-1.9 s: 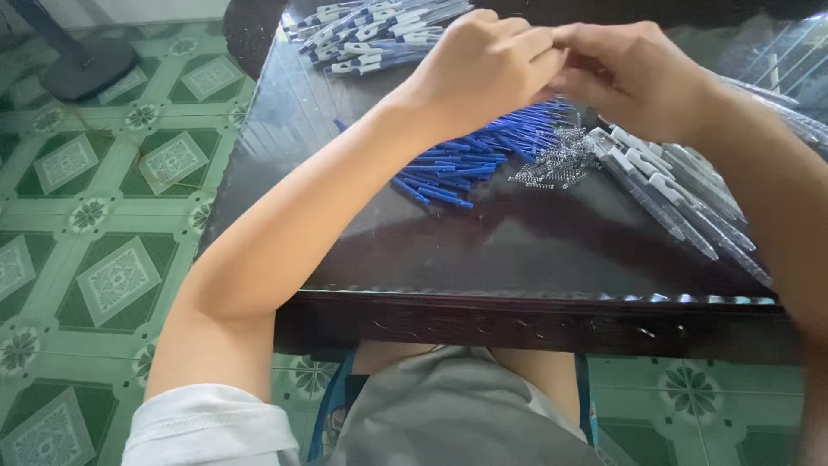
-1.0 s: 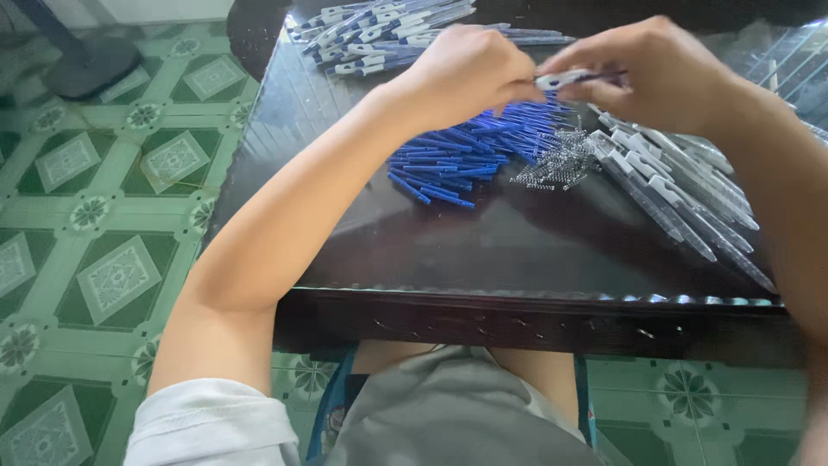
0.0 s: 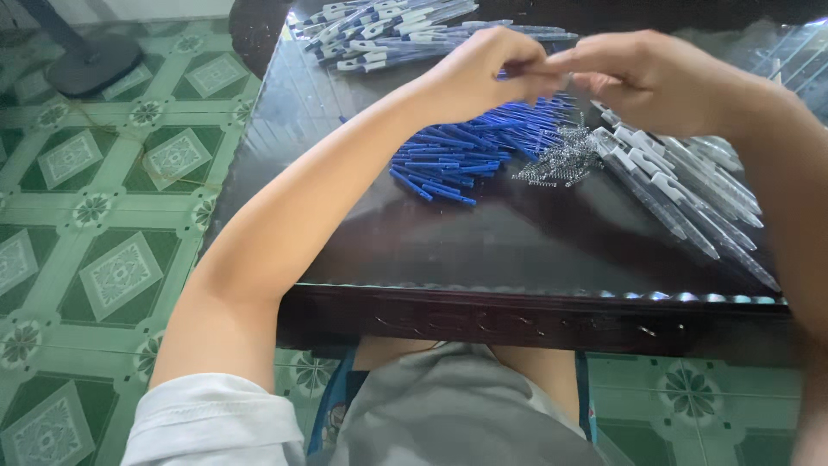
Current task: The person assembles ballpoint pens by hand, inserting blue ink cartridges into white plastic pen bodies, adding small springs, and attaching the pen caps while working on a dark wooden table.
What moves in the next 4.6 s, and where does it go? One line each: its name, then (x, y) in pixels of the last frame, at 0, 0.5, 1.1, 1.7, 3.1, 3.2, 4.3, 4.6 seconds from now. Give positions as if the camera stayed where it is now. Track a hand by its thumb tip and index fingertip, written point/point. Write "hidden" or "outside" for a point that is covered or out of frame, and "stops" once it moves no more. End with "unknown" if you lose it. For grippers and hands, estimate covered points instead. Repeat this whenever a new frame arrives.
clear pen with white clip: (598, 78) (648, 70) (684, 40) (692, 82) hidden hidden hidden hidden
clear pen with white clip: hidden hidden hidden hidden (526, 0) (571, 61) (568, 59) (614, 25)
blue ink cartridge: (517, 73) (497, 64) hidden hidden hidden hidden hidden hidden
left hand: (566, 85)/(546, 101) (489, 60)/(484, 76) (577, 54)/(582, 23) (514, 46)/(519, 44) (456, 18)/(472, 21) (517, 31)/(523, 47) (526, 50)/(499, 89) (480, 44)/(465, 86)
right hand: (583, 79)/(537, 75) (624, 83)/(601, 98) (676, 53)/(687, 38) (672, 69)/(688, 75) unknown

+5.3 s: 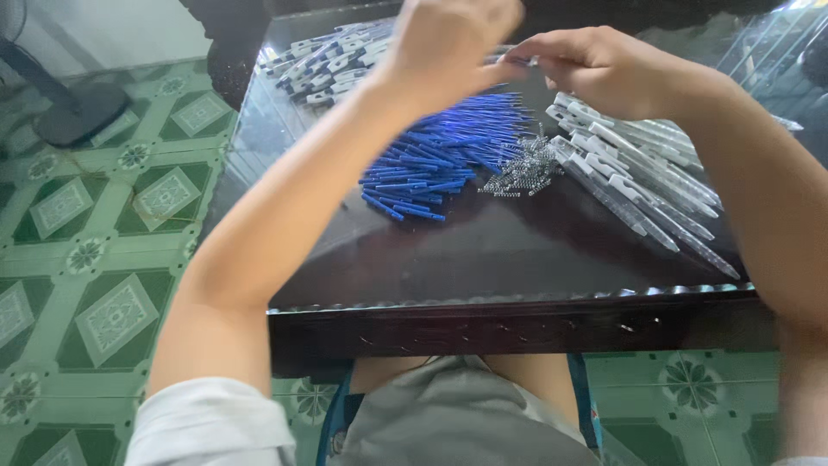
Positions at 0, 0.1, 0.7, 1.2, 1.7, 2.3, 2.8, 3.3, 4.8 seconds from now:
clear pen with white clip: (537, 60) (555, 58) (593, 102) (605, 70) (617, 84) hidden hidden hidden hidden
clear pen with white clip: hidden hidden hidden (435, 67) (435, 67) (456, 64) (521, 51) (525, 50) (551, 56)
left hand: (522, 65)/(497, 36) (533, 34)/(517, 36) (448, 70)/(445, 64) (418, 69)/(422, 39) (418, 51)/(409, 48) (423, 63)/(412, 62) (511, 69)/(497, 43) (509, 67)/(457, 75) (407, 154)/(391, 140)
right hand: (556, 71)/(504, 64) (550, 63)/(534, 78) (571, 117)/(553, 134) (580, 86)/(586, 79) (576, 69)/(590, 49) (575, 54)/(582, 28) (534, 41)/(545, 66) (542, 63)/(537, 72) (559, 66)/(523, 56)

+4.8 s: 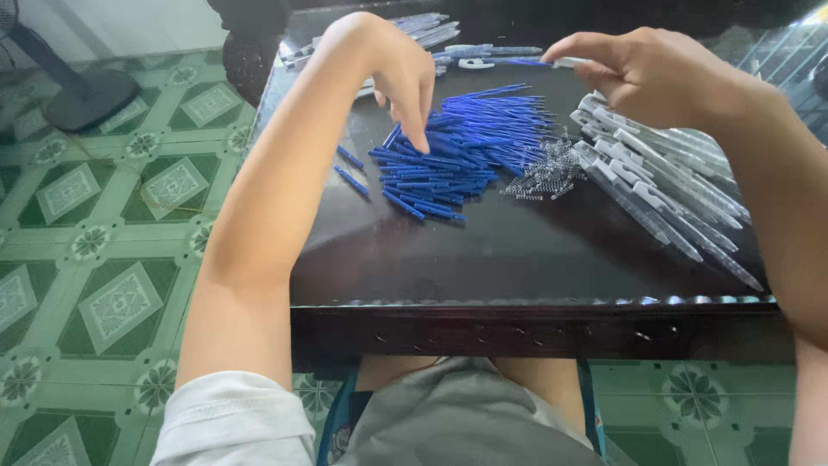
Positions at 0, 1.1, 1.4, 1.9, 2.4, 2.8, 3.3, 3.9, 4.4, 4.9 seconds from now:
clear pen with white clip: (576, 62) (600, 113) (604, 119) (602, 91) hidden hidden hidden hidden hidden hidden
clear pen with white clip: hidden hidden (402, 82) (403, 81) (536, 69) (575, 23) (569, 74) (573, 64) (572, 65) (590, 99)
blue ink cartridge: (520, 62) (467, 85) (479, 80) (479, 80) hidden hidden hidden hidden hidden hidden
blue ink cartridge: hidden hidden hidden hidden hidden hidden hidden (514, 74) (530, 68) (496, 79)
left hand: (429, 155)/(411, 139) (437, 84)/(432, 67) (378, 104)/(367, 78) (388, 93)/(373, 74) (503, 59)/(517, 45) (548, 47)/(521, 35) (535, 91)/(484, 106) (423, 128)/(400, 131) (517, 108)/(501, 83) (466, 82)/(441, 80)
right hand: (585, 73)/(547, 61) (603, 127)/(568, 123) (601, 132)/(586, 120) (597, 101)/(603, 75) unknown

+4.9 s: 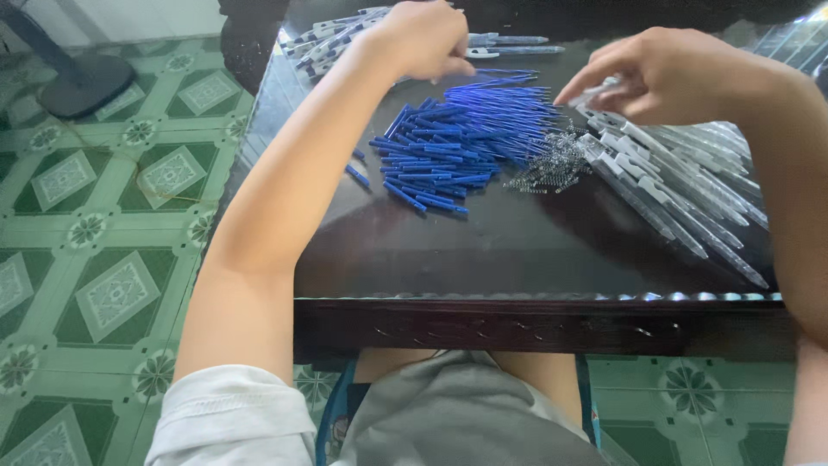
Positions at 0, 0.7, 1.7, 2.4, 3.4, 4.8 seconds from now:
clear pen with white clip: (598, 93) (613, 101) hidden hidden hidden hidden
clear pen with white clip: hidden (413, 71) (559, 48) (587, 48) (562, 89) hidden
left hand: (470, 73)/(444, 71) (371, 93)/(378, 70) (527, 47)/(555, 21) (550, 70)/(516, 39) (501, 94)/(492, 89) (480, 48)/(477, 42)
right hand: (609, 109)/(568, 111) (610, 113)/(586, 111) (565, 62)/(559, 33) (567, 59)/(561, 47) (561, 97)/(526, 90) (602, 79)/(625, 43)

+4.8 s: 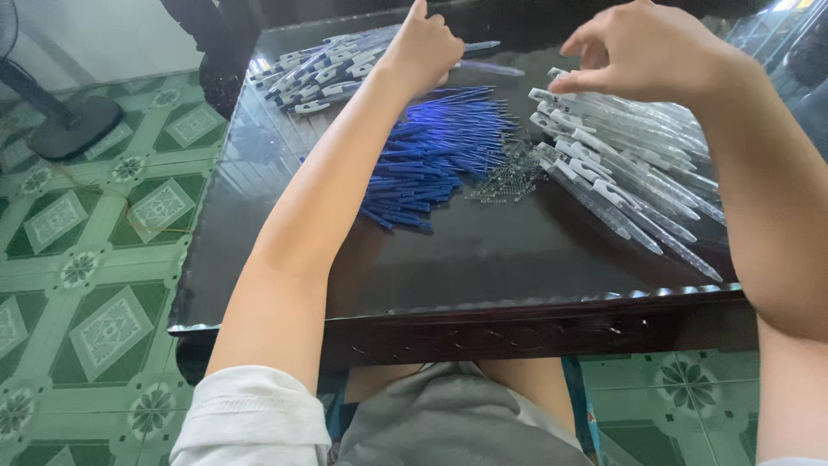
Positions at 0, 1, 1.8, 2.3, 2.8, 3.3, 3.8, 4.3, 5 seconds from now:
clear pen with white clip: (481, 67) (493, 102) (517, 92) (542, 88) (567, 115) (595, 76) hidden hidden hidden
clear pen with white clip: (472, 47) (472, 47) (472, 47) (472, 47) (472, 47) (472, 47) (455, 65) (519, 43) (462, 126)
blue ink cartridge: hidden hidden (446, 89) (486, 86) (459, 89) hidden hidden hidden hidden
left hand: (442, 67)/(438, 62) (465, 108)/(445, 107) (384, 147)/(372, 139) (450, 84)/(447, 81) (416, 58)/(426, 46) (425, 62)/(424, 63) (430, 58)/(427, 59) unknown
right hand: (548, 90)/(569, 54) (493, 111)/(493, 101) (534, 92)/(481, 89) (545, 102)/(512, 95) (561, 130)/(553, 128) (578, 97)/(591, 71) (590, 125)/(596, 70) (527, 75)/(550, 27) (488, 124)/(495, 113)

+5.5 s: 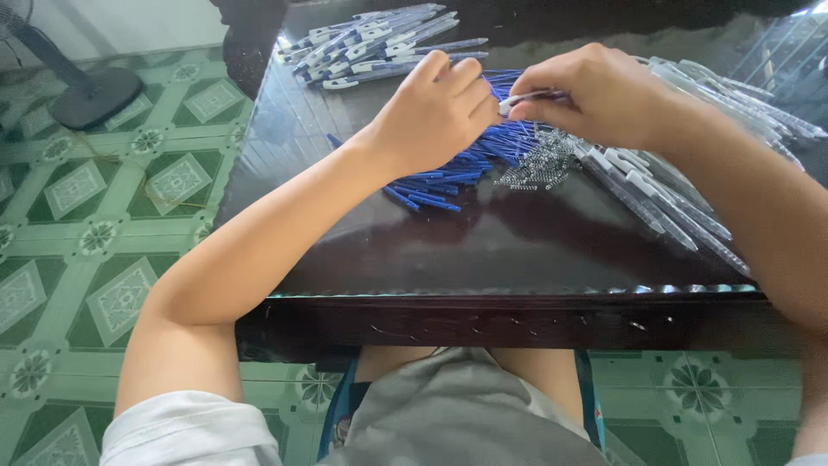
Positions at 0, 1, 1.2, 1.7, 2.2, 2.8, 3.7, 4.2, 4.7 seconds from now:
clear pen with white clip: (533, 98) (564, 71) (550, 97) (593, 104) (623, 45) hidden hidden hidden hidden
clear pen with white clip: hidden hidden hidden hidden hidden (375, 57) (500, 94) (526, 106) (576, 84)
left hand: (495, 102)/(473, 109) (467, 104)/(454, 65) (494, 98)/(476, 93) (447, 79)/(442, 61) (370, 80)/(368, 62) (379, 53)/(375, 53) (485, 104)/(444, 96) (488, 113)/(456, 131) (423, 136)/(411, 125)
right hand: (518, 117)/(516, 108) (548, 78)/(510, 81) (527, 101)/(501, 108) (586, 120)/(557, 113) (622, 61)/(610, 48) (607, 39)/(633, 25) (520, 99)/(527, 100) (509, 126)/(490, 106) (560, 103)/(544, 90)

